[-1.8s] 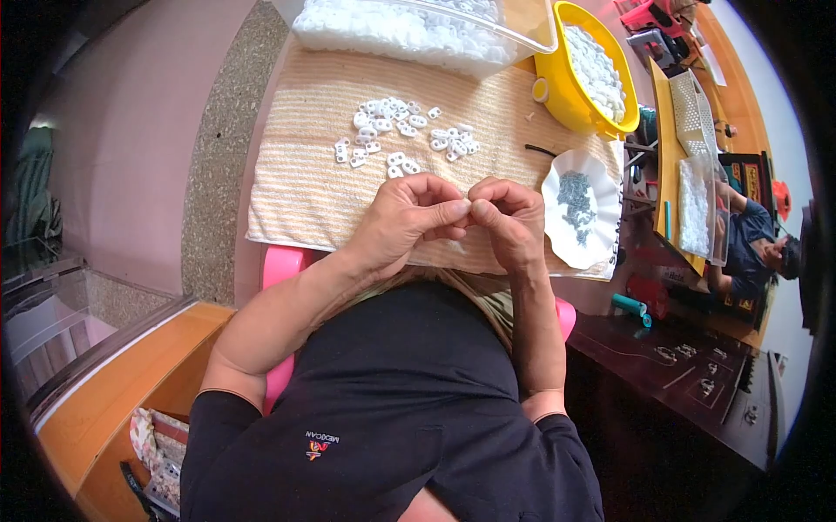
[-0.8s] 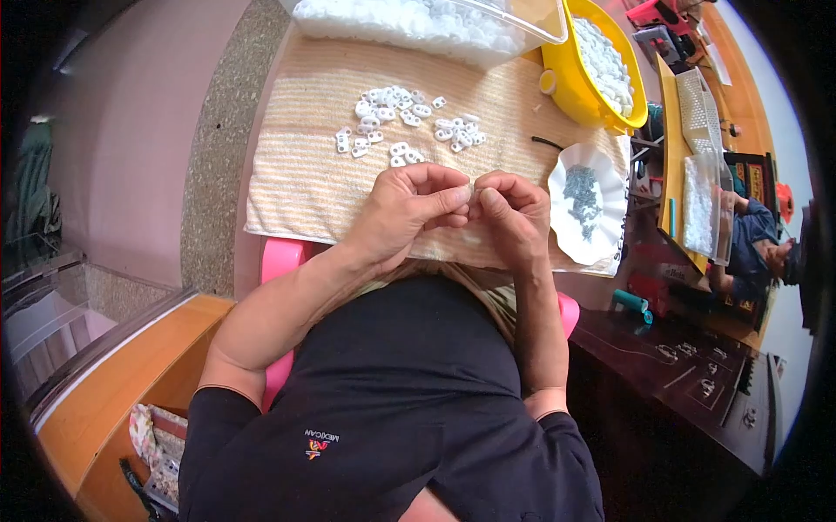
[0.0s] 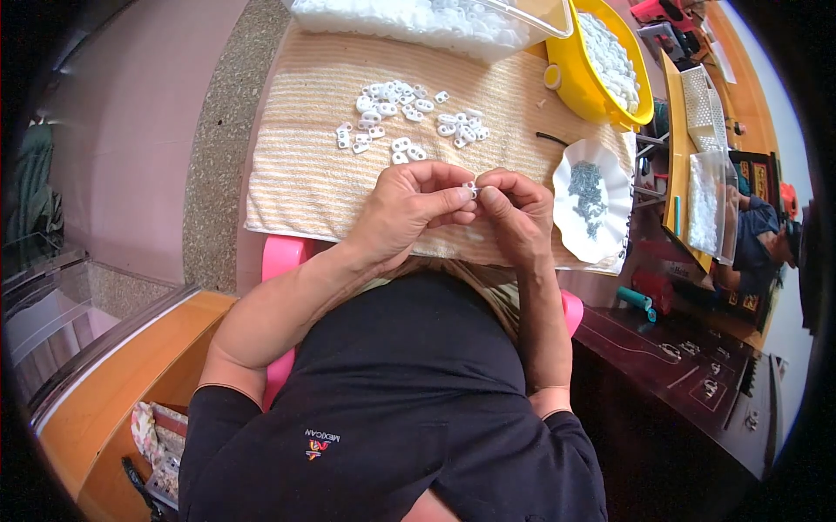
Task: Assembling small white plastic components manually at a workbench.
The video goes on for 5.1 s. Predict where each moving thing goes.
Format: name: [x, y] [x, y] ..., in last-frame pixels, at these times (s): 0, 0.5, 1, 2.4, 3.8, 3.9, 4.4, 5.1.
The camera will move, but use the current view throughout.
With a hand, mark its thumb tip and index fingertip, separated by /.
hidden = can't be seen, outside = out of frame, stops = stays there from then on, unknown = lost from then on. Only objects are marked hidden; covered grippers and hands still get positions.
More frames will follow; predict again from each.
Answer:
small white plastic insert: [470, 189] [470, 191] [469, 190] [469, 183] [460, 175] stops
left hand: [464, 191]/[471, 179] [467, 191]/[471, 184] [465, 191]/[470, 184] [461, 184]/[466, 174] [454, 177]/[460, 167] stops
right hand: [484, 191]/[479, 186] [480, 192]/[476, 190] [480, 191]/[473, 191] [456, 138]/[454, 124] [474, 187]/[468, 165] [476, 185]/[470, 163] stops

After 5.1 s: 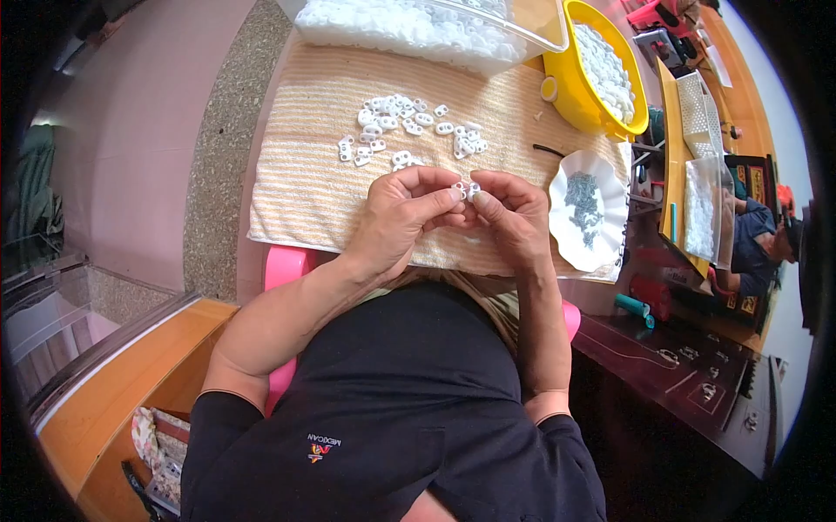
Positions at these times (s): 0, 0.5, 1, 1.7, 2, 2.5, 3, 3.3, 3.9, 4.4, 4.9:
small white plastic insert: [461, 189] [461, 189] [461, 192] [462, 196] [464, 196] [463, 197] [463, 197] [466, 199] [470, 201] [477, 209] [477, 210]
white oval two-hole plastic housing: [473, 191] [473, 190] [479, 190] [477, 193] [479, 194] [479, 193] [477, 194] [475, 196] [478, 198] [483, 206] [482, 208]
left hand: [455, 190]/[457, 183] [454, 191]/[458, 182] [456, 193]/[459, 185] [459, 195]/[462, 190] [460, 197]/[463, 188] [460, 198]/[463, 188] [460, 198]/[463, 188] [461, 200]/[464, 190] [465, 202]/[466, 196] [469, 208]/[471, 200] [471, 212]/[470, 205]
right hand: [479, 194]/[473, 177] [476, 201]/[470, 178] [482, 198]/[477, 178] [481, 202]/[476, 181] [482, 204]/[477, 179] [481, 204]/[476, 180] [482, 204]/[476, 181] [479, 207]/[474, 184] [481, 210]/[476, 185] [484, 218]/[478, 193] [487, 224]/[479, 198]

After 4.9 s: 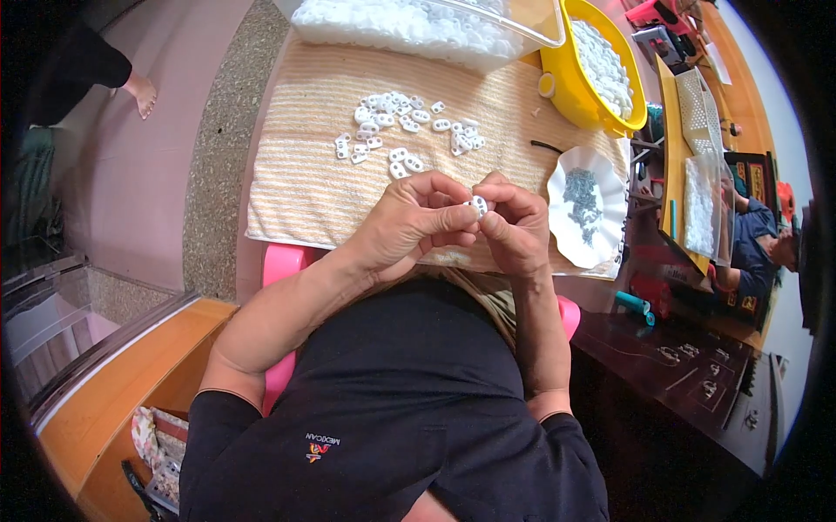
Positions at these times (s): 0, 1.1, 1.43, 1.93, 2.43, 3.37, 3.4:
white oval two-hole plastic housing: [479, 205] [498, 206] [625, 101] hidden hidden hidden hidden
right hand: [484, 221]/[476, 194] [501, 209]/[497, 200] [627, 102]/[628, 93] [505, 155]/[506, 138] [486, 154]/[490, 151] [479, 206]/[477, 203] [480, 208]/[476, 206]

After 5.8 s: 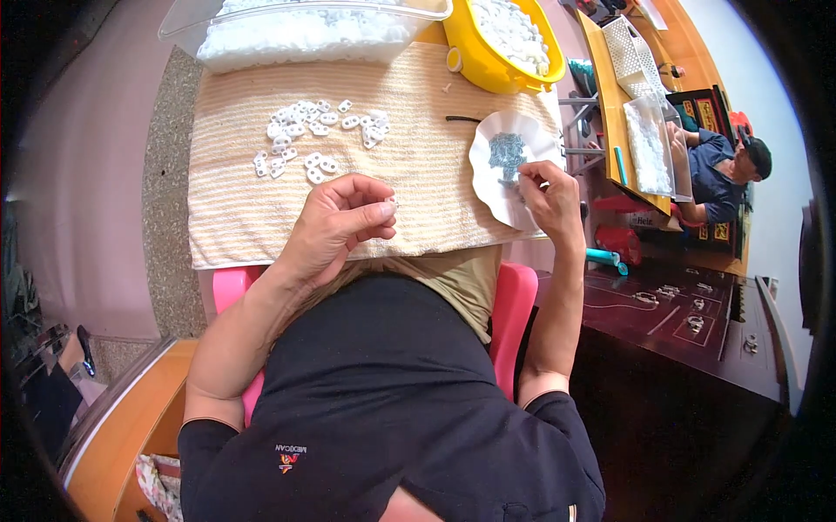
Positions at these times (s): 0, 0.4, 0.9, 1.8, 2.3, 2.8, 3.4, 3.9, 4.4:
small white plastic insert: [392, 200] [397, 204] [418, 211] [409, 212] [406, 215] [403, 218] hidden hidden hidden
left hand: [388, 205]/[390, 196] [387, 207]/[395, 197] [407, 217]/[415, 214] [402, 210]/[407, 215] [404, 214]/[400, 212] [400, 207]/[403, 212] [397, 203]/[397, 216] [397, 209]/[390, 206] [393, 203]/[388, 209]
right hand: [527, 177]/[524, 170] [518, 177]/[517, 175] [427, 215]/[426, 207] [419, 211]/[410, 206] [418, 208]/[410, 212] [414, 208]/[408, 205] [409, 207]/[405, 202] [412, 200]/[405, 209] [403, 203]/[403, 205]

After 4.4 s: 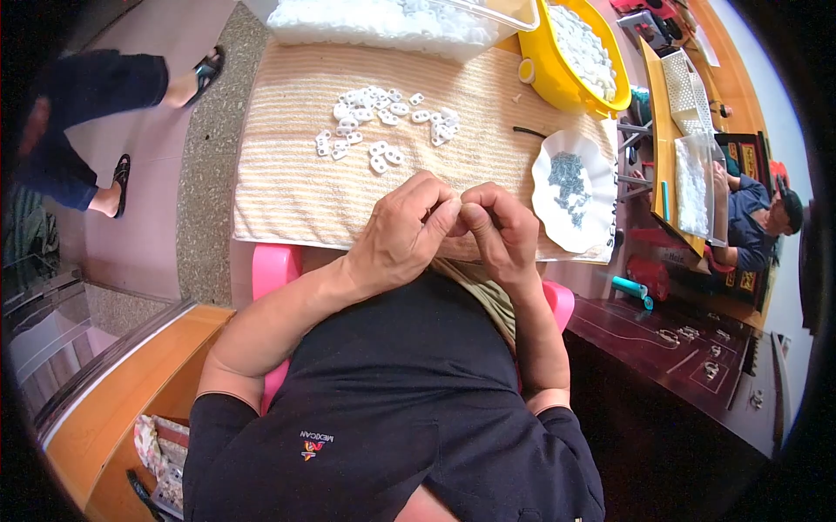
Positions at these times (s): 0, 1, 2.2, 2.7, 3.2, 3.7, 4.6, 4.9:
left hand: [457, 206]/[449, 210] [462, 213]/[457, 237] [455, 204]/[445, 213] [452, 202]/[447, 224] [444, 197]/[444, 218] [447, 196]/[441, 226] [457, 199]/[457, 209] [453, 198]/[456, 208]

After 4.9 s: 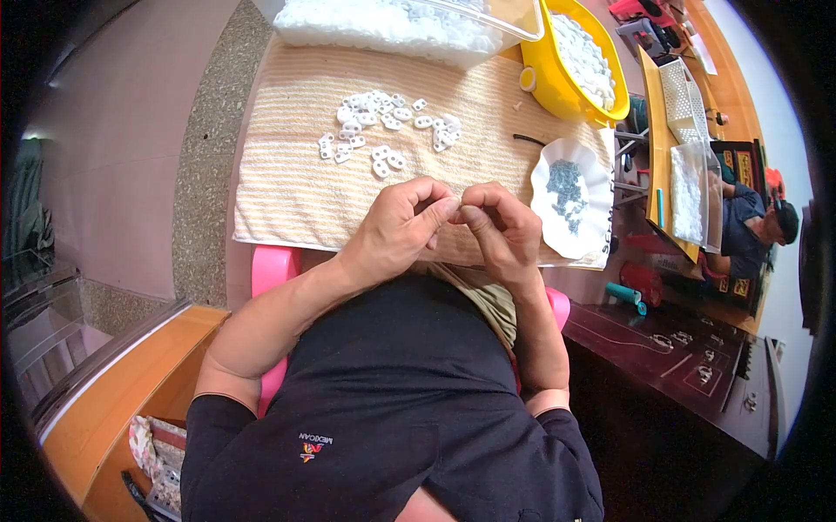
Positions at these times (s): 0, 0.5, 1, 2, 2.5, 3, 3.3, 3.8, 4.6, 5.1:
left hand: [454, 204]/[456, 213] [447, 194]/[447, 202] [450, 193]/[449, 201] [450, 189]/[455, 189] [429, 190]/[435, 179] [446, 196]/[458, 187] [440, 193]/[447, 178] [443, 192]/[451, 176] [441, 193]/[448, 181] [443, 195]/[448, 183]
right hand: [466, 209]/[464, 205] [474, 204]/[475, 198] [486, 170]/[484, 159] [470, 192]/[464, 187] [294, 440]/[272, 425] [437, 211]/[429, 201] [471, 190]/[466, 183] [470, 189]/[464, 184] [464, 193]/[457, 189] [462, 195]/[454, 190]

